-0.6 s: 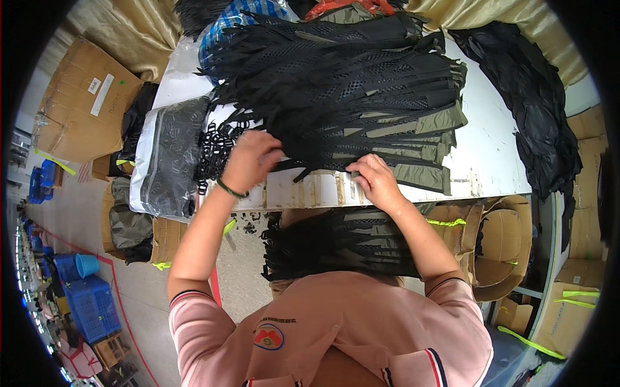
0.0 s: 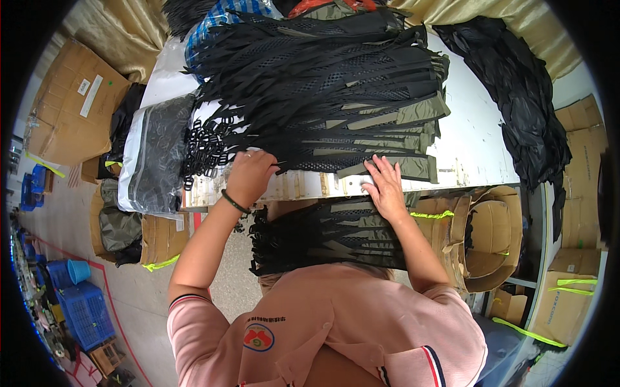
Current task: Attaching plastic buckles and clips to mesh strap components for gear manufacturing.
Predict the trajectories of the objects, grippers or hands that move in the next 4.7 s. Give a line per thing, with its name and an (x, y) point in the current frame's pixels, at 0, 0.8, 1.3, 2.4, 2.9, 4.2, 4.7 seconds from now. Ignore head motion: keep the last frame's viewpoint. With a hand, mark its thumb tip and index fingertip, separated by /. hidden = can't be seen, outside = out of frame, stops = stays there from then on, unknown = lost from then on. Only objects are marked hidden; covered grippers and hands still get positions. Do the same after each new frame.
black and olive mesh strap: (364, 164) (369, 180) (370, 182) (374, 192) (374, 192) (368, 202) (367, 202)
small black plastic buckle: hidden hidden (221, 157) (282, 190) (283, 192) (293, 192) (299, 190)
left hand: (277, 170)/(276, 162) (249, 182)/(246, 180) (229, 164)/(221, 157) (275, 183)/(283, 180) (278, 186)/(289, 185) (288, 187)/(284, 188) (296, 205)/(293, 198)
right hand: (367, 184)/(370, 163) (293, 184)/(288, 180) (287, 184)/(283, 181) (293, 195)/(288, 193) (295, 198)/(292, 195) (295, 199)/(300, 188) (297, 203)/(308, 195)

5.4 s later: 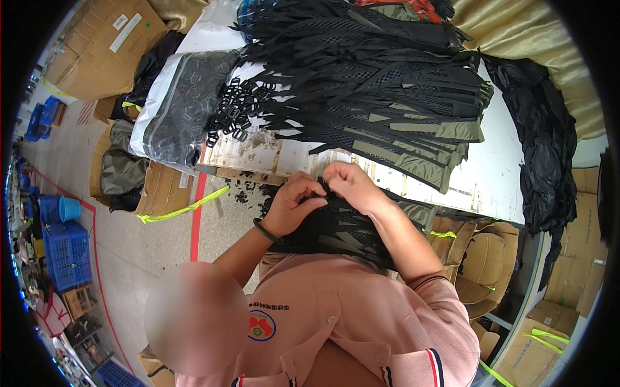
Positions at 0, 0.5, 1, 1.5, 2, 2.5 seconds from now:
black and olive mesh strap: (387, 203) (356, 202) hidden hidden hidden hidden
black and olive mesh strap: (382, 157) (384, 157) (391, 174) (388, 180) (393, 187) (394, 192)
small black plastic buckle: hidden hidden hidden (240, 135) (297, 161) (309, 169)
left hand: (321, 203)/(321, 193) (301, 156)/(301, 136) (300, 173)/(296, 177) (247, 143)/(239, 133) (289, 158)/(293, 158) (303, 157)/(311, 162)
right hand: (327, 180)/(322, 183) (344, 144)/(347, 138) (345, 170)/(345, 149) (312, 169)/(308, 163) (319, 167)/(313, 163) (319, 176)/(313, 177)

